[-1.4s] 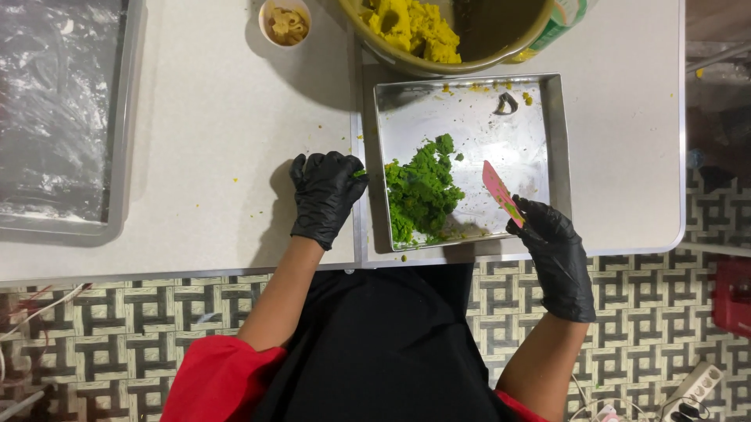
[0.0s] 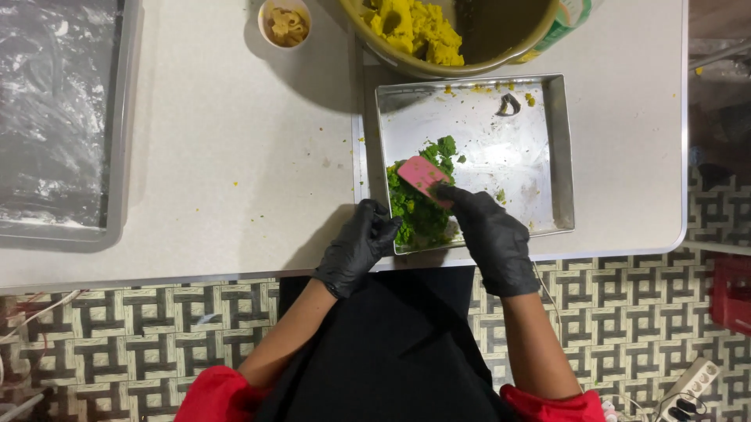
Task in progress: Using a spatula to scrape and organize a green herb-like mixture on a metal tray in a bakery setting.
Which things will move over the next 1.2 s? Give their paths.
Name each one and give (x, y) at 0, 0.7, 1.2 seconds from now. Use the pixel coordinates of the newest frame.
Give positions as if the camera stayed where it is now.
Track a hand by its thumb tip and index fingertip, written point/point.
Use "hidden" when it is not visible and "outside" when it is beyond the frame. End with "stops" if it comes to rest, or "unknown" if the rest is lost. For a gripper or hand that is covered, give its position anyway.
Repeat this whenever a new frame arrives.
pink spatula: (425, 181) (420, 184) (421, 159)
right hand: (453, 214)/(444, 193) (452, 189)/(436, 178) (461, 185)/(440, 176)

